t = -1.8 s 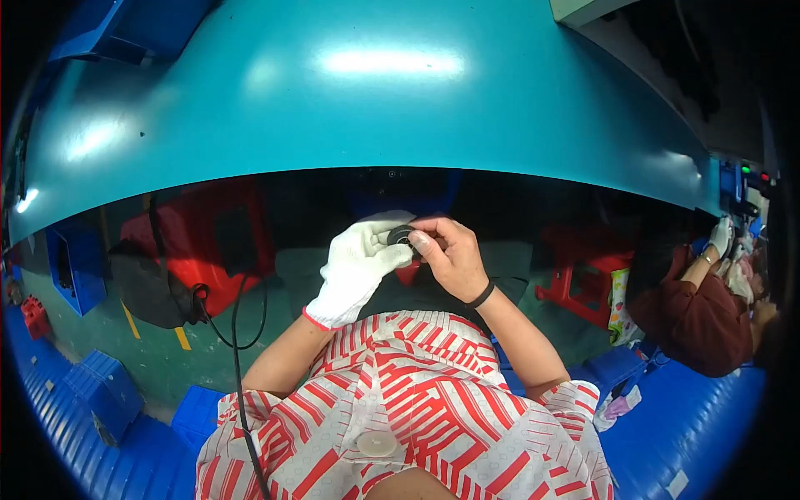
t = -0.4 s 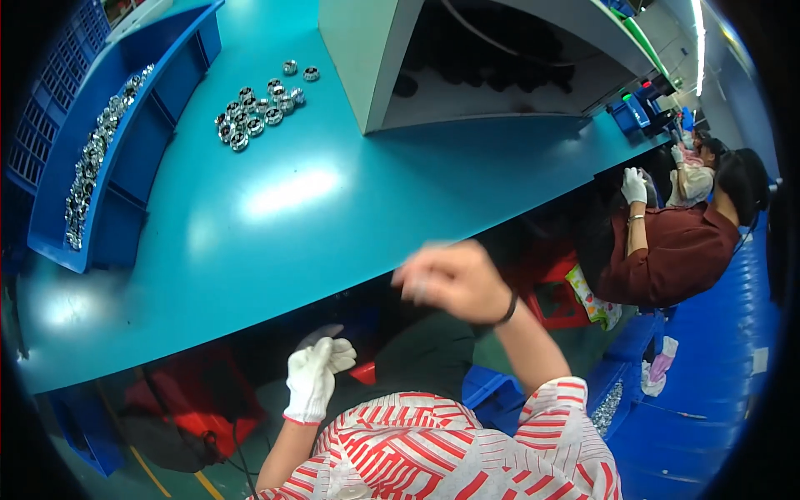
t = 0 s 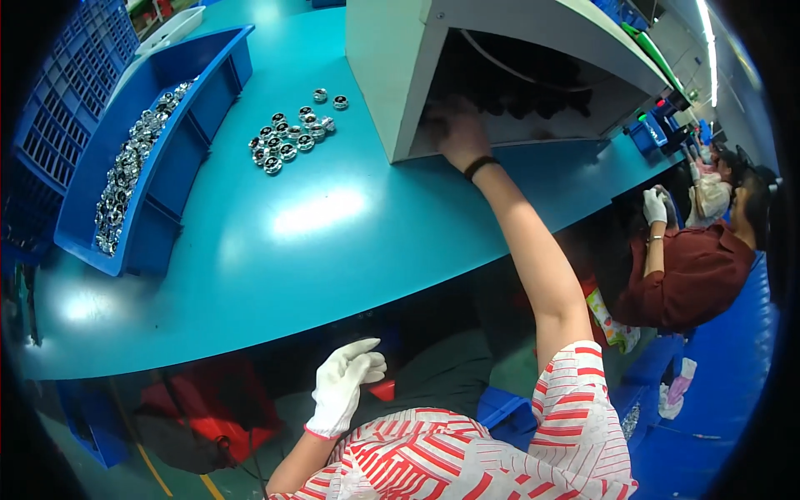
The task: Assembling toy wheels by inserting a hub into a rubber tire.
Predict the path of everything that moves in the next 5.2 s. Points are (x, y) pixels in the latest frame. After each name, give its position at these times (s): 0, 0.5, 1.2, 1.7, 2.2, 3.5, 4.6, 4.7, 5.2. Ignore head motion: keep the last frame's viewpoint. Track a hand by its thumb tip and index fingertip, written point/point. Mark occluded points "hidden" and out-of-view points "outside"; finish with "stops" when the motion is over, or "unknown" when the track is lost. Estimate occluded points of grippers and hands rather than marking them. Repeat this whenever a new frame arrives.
black rubber tire: (434, 129) (355, 349) (313, 371) (310, 382) (323, 372) (334, 384) (344, 372) stops
chrome wheel hub: (272, 165) (272, 165) (272, 165) (279, 164) (339, 369) (350, 386) (363, 367) stops
left hand: (364, 356)/(372, 342) (346, 348)/(361, 330) (363, 367)/(360, 341) (312, 357)/(336, 358) (318, 352)/(341, 334) (306, 343)/(357, 323) (354, 376)/(351, 357) stops
right hand: (433, 124)/(431, 111) (382, 360)/(372, 321) (364, 385)/(329, 366) (284, 173)/(287, 155) (362, 379)/(344, 358) (366, 396)/(356, 375) (376, 374)/(367, 354) stops

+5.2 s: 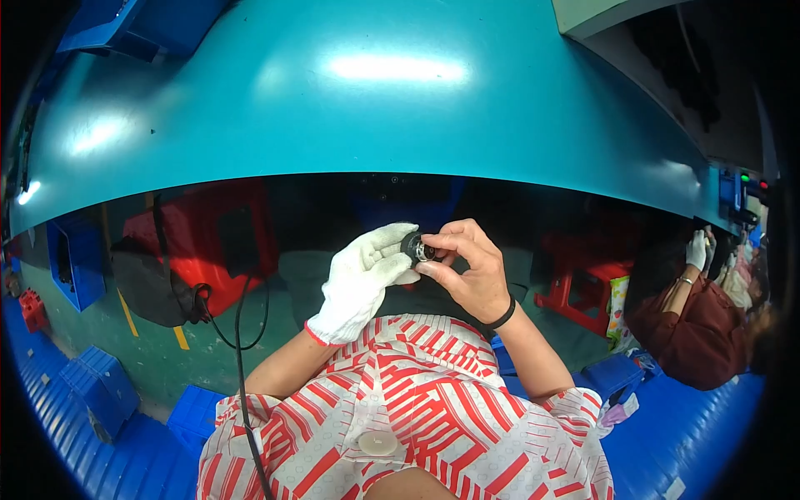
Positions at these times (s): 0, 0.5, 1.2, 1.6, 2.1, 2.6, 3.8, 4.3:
left hand: (407, 257)/(410, 229) (410, 263)/(408, 230) (411, 250)/(407, 231) (406, 245)/(400, 230) (408, 254)/(406, 234) (411, 248)/(410, 231) (413, 254)/(406, 254) (416, 257)/(411, 229)
right hand: (428, 264)/(429, 239) (428, 266)/(431, 228) (419, 258)/(422, 232) (416, 257)/(416, 231) (422, 252)/(422, 229) (412, 262)/(413, 229) (407, 274)/(407, 233) (419, 265)/(418, 232)

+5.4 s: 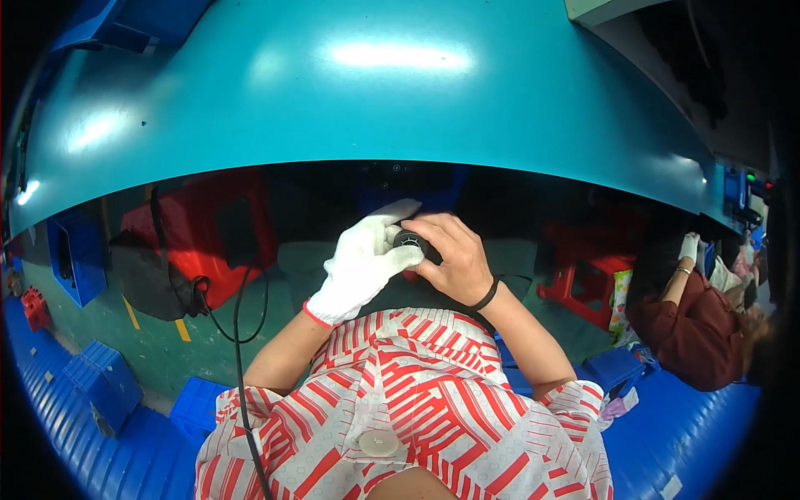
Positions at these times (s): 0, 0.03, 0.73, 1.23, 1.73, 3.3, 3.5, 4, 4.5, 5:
black rubber tire: (410, 244) (410, 243) (411, 251) (414, 235) (413, 232) (421, 232) (439, 187) hidden hidden hidden
chrome wheel hub: (410, 245) (410, 245) (411, 250) (413, 236) hidden (421, 232) hidden hidden hidden hidden
bunch of black rubber tires: hidden hidden hidden hidden hidden hidden hidden hidden (610, 15) (610, 45)
left hand: (416, 248)/(407, 212) (415, 248)/(405, 210) (422, 252)/(411, 236) (400, 238)/(398, 215) (397, 231)/(405, 211) (380, 221)/(398, 211) (371, 211)/(385, 195) (423, 212)/(431, 205) (433, 210)/(438, 202) (420, 209)/(428, 223)
right hand: (411, 257)/(411, 221) (411, 257)/(411, 221) (410, 264)/(407, 230) (418, 254)/(419, 219) (420, 245)/(418, 226) (427, 254)/(433, 210) (432, 217)/(450, 175) (647, 49)/(658, 40) (598, 20)/(614, 9) (593, 63)/(609, 26)

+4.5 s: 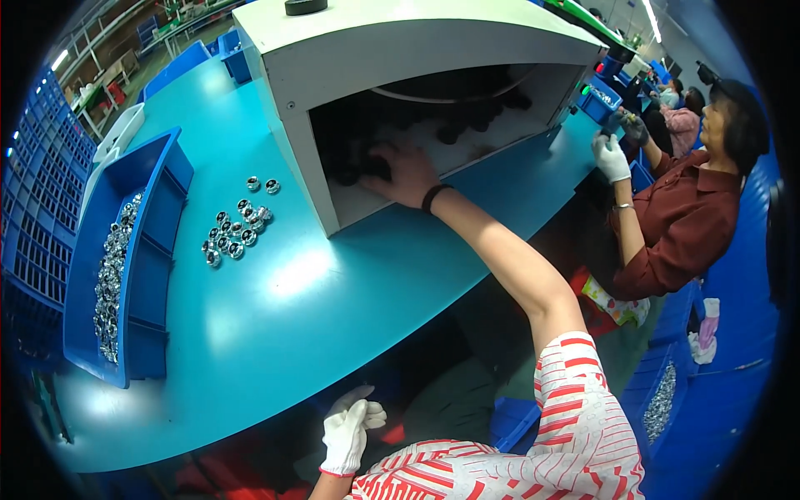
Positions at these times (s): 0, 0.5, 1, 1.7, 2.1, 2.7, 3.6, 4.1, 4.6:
black rubber tire: hidden hidden (404, 206) (355, 422) (351, 423) (346, 423) (348, 424) (350, 439) (329, 426)
chrome wheel hub: (235, 250) (235, 250) (235, 250) (235, 250) (235, 250) (235, 250) (235, 250) (235, 250) (246, 230)
bunch of black rubber tires: (372, 166) (379, 203) (394, 208) stops
left hand: (364, 401)/(369, 392) (357, 405)/(372, 408) (359, 413)/(367, 403) (346, 430)/(348, 409) (346, 435)/(342, 411) (341, 433)/(348, 406) (336, 435)/(339, 414) (352, 451)/(342, 425) (324, 429)/(325, 412)
right hand: (368, 182)/(376, 150) (379, 230)/(371, 185) (388, 215)/(395, 196) (366, 436)/(348, 400) (364, 435)/(346, 403) (363, 434)/(342, 404) (361, 437)/(350, 410) (357, 445)/(384, 436) (251, 241)/(253, 232)

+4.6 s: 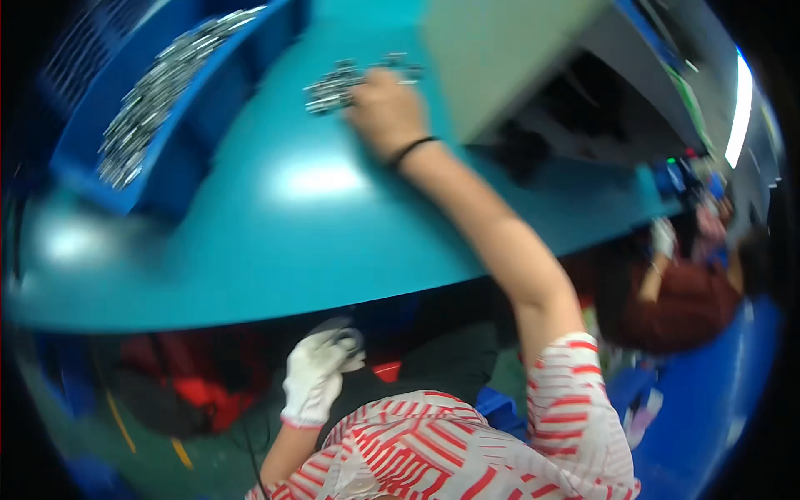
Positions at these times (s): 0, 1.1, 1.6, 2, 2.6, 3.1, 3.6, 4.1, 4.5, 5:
black rubber tire: (346, 340) (379, 331) (377, 333) (372, 314) (383, 325) (376, 329) (373, 328) (384, 330) (378, 340) (386, 342)
chrome wheel hub: (355, 95) hidden hidden hidden (384, 326) (384, 328) (384, 330) (384, 331) (378, 341) (387, 343)
left hand: (344, 341)/(344, 323) (382, 340)/(375, 320) (380, 337)/(378, 324) (368, 332)/(368, 318) (383, 330)/(378, 317) (388, 334)/(380, 325) (386, 337)/(375, 308) (389, 339)/(373, 305) (389, 342)/(379, 320) (391, 352)/(379, 327)
right hand: (352, 108)/(358, 101) (381, 348)/(385, 326) (380, 350)/(386, 336) (387, 330)/(382, 316) (396, 335)/(392, 314) (386, 349)/(388, 321) (385, 350)/(386, 320) (390, 345)/(394, 315) (389, 353)/(385, 328) (390, 357)/(389, 326)

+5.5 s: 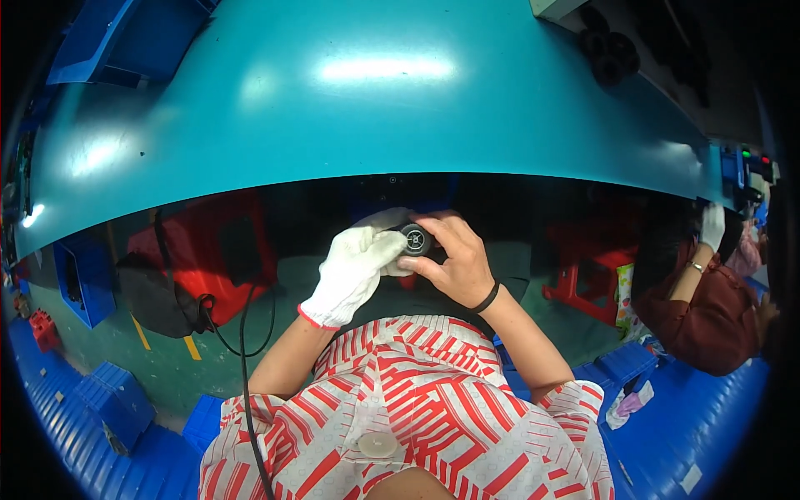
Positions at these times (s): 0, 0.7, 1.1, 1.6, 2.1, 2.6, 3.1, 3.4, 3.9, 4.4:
black rubber tire: (415, 239) (407, 237) (406, 246) (407, 252) (412, 239) (407, 217) (406, 232) hidden hidden hidden
chrome wheel hub: (415, 239) (409, 238) (406, 247) (408, 252) (412, 239) (407, 217) (406, 232) hidden hidden hidden
black rubber tire: (608, 71) (608, 71) (608, 71) (608, 71) (608, 71) (608, 71) (608, 71) (608, 71) (598, 85) (379, 237)
left hand: (405, 244)/(405, 217) (405, 246)/(390, 212) (408, 251)/(397, 218) (410, 257)/(401, 220) (397, 236)/(397, 208) (355, 223)/(359, 200) (360, 217)/(361, 192) (358, 211)/(356, 189) (422, 231)/(425, 218) (390, 252)/(395, 198)
right hand: (409, 263)/(420, 222) (416, 252)/(418, 233) (409, 266)/(409, 227) (408, 271)/(407, 234) (409, 257)/(416, 220) (429, 208)/(401, 219) (429, 209)/(398, 227) (408, 213)/(411, 198) (596, 96)/(612, 83) (429, 139)/(430, 112)

